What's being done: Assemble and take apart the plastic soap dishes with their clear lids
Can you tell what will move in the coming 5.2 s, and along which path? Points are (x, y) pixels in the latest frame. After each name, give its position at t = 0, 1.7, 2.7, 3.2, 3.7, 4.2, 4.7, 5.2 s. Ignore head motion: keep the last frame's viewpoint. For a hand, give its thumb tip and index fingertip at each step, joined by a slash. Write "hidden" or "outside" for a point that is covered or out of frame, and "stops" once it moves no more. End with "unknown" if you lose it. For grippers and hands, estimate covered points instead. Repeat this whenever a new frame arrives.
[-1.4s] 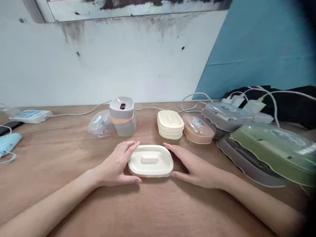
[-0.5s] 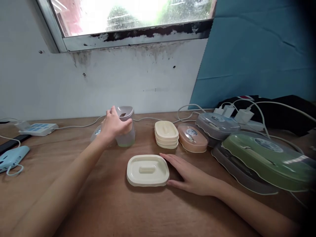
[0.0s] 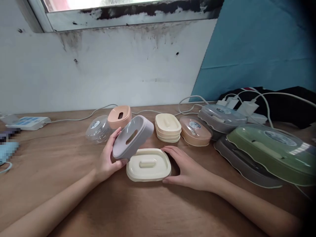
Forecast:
gray slotted soap tray: (133, 138) (149, 164) (150, 165) (149, 166) (150, 167) (150, 168) (150, 169) (171, 166)
clear lid with sticker: (98, 127) hidden (131, 147) (141, 155) (149, 161) (149, 162) (149, 163) (171, 161)
right hand: (163, 183)/(159, 152) (166, 178)/(155, 154) (166, 178)/(161, 143) (167, 178)/(164, 141) (167, 180)/(160, 147) (168, 181)/(161, 148) (168, 182)/(161, 148) (190, 184)/(182, 150)

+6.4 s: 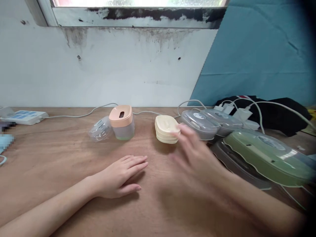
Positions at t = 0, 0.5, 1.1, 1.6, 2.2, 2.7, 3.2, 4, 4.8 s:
cream soap dish base: (167, 124) (167, 124) (167, 124) (167, 124) (159, 124) (152, 169) (147, 168) (150, 169) (150, 168)
left hand: (140, 189)/(149, 166) (139, 187)/(150, 166) (139, 187)/(150, 166) (139, 187)/(149, 167) (137, 175)/(145, 152) (137, 180)/(147, 161) (135, 183)/(142, 150) (124, 122)/(116, 106) (124, 125)/(120, 124)
right hand: (173, 155)/(172, 132) (160, 186)/(147, 164) unknown

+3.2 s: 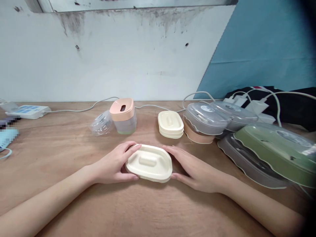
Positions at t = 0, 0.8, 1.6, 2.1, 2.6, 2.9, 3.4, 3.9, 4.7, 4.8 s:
cream soap dish base: (149, 163) (152, 164) (152, 164) (161, 168) (162, 170) (161, 170) hidden hidden hidden hidden
pink slotted soap tray: (122, 109) (122, 109) (123, 105) (147, 154) (147, 157) (146, 156) (152, 163) stops
clear lid with sticker: (101, 122) (101, 122) (101, 122) (101, 122) (101, 122) (101, 122) (101, 122) (101, 122) (100, 117) (97, 112)
left hand: (136, 177)/(144, 144) (125, 116)/(116, 99) (125, 118)/(120, 118) (131, 171)/(127, 164) (137, 181)/(138, 155) (138, 178)/(142, 143) (131, 181)/(150, 156) (112, 131)/(105, 115) (104, 116)/(91, 116) (100, 115)/(88, 114)
right hand: (170, 175)/(162, 148) (170, 182)/(162, 144) (170, 182)/(162, 144) (172, 182)/(166, 139) (172, 181)/(165, 139) (171, 181)/(165, 139) (173, 185)/(162, 144) (171, 181)/(162, 146) stops

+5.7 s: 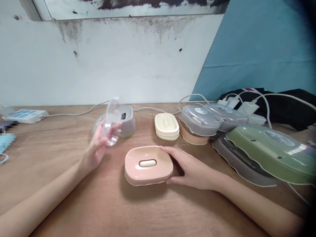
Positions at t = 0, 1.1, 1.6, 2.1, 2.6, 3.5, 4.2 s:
pink slotted soap tray: (149, 165) (149, 164) (150, 164) (152, 166) (177, 178) (223, 169) (223, 169)
clear lid with sticker: (113, 121) (149, 159) (150, 160) (152, 162) (178, 173) (225, 162) (225, 162)
left hand: (107, 136)/(110, 119) (135, 178)/(149, 151) (142, 182)/(153, 152) (146, 183)/(154, 154) (146, 202)/(147, 147) (148, 195)/(152, 161) (144, 187)/(143, 152)
right hand: (168, 182)/(159, 148) (167, 177)/(161, 140) (168, 180)/(160, 144) (170, 182)/(161, 145) (187, 199)/(186, 169) (182, 185)/(174, 160) unknown

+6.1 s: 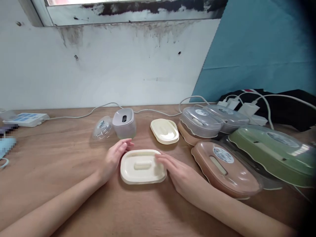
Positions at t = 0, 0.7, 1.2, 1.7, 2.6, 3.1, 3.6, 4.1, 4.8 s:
cream soap dish base: (143, 167) (149, 164) (149, 164) (149, 164) (149, 162) (156, 173) hidden hidden hidden
gray slotted soap tray: (124, 119) (124, 119) (124, 119) (125, 118) (122, 132) (149, 156) (149, 161) stops
left hand: (126, 143)/(131, 140) (135, 181)/(142, 147) (133, 169)/(141, 145) (133, 125)/(128, 119) (125, 151)/(127, 143) (137, 172)/(148, 161) (139, 177)/(150, 168) (137, 177)/(148, 164) (108, 128)/(91, 122)
right hand: (168, 168)/(154, 163) (161, 178)/(156, 151) (160, 178)/(157, 151) (159, 179)/(156, 152) (159, 176)/(158, 148) (159, 176)/(162, 142) (158, 183)/(158, 148) (160, 178)/(157, 147) (158, 177)/(156, 147)

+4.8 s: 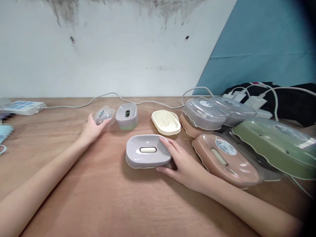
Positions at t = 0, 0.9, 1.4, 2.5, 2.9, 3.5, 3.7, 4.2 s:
gray slotted soap tray: (149, 151) (148, 152) (148, 152) (147, 155) (147, 155) (148, 156) (148, 155) (147, 161)
clear lid with sticker: (104, 116) (124, 117) (145, 141) (149, 150) (148, 150) (150, 151) (150, 151) (149, 156)
left hand: (108, 119)/(90, 113) (121, 141)/(113, 114) (131, 162)/(134, 132) (137, 164)/(146, 145) (136, 166)/(145, 147) (140, 169)/(149, 146) (140, 169)/(149, 145) (136, 176)/(146, 147)
right hand: (159, 167)/(157, 139) (159, 167)/(164, 130) (158, 168)/(172, 126) (158, 169)/(163, 131) (158, 170)/(162, 131) (159, 171)/(157, 139) (159, 171)/(158, 139) (162, 181)/(152, 151)

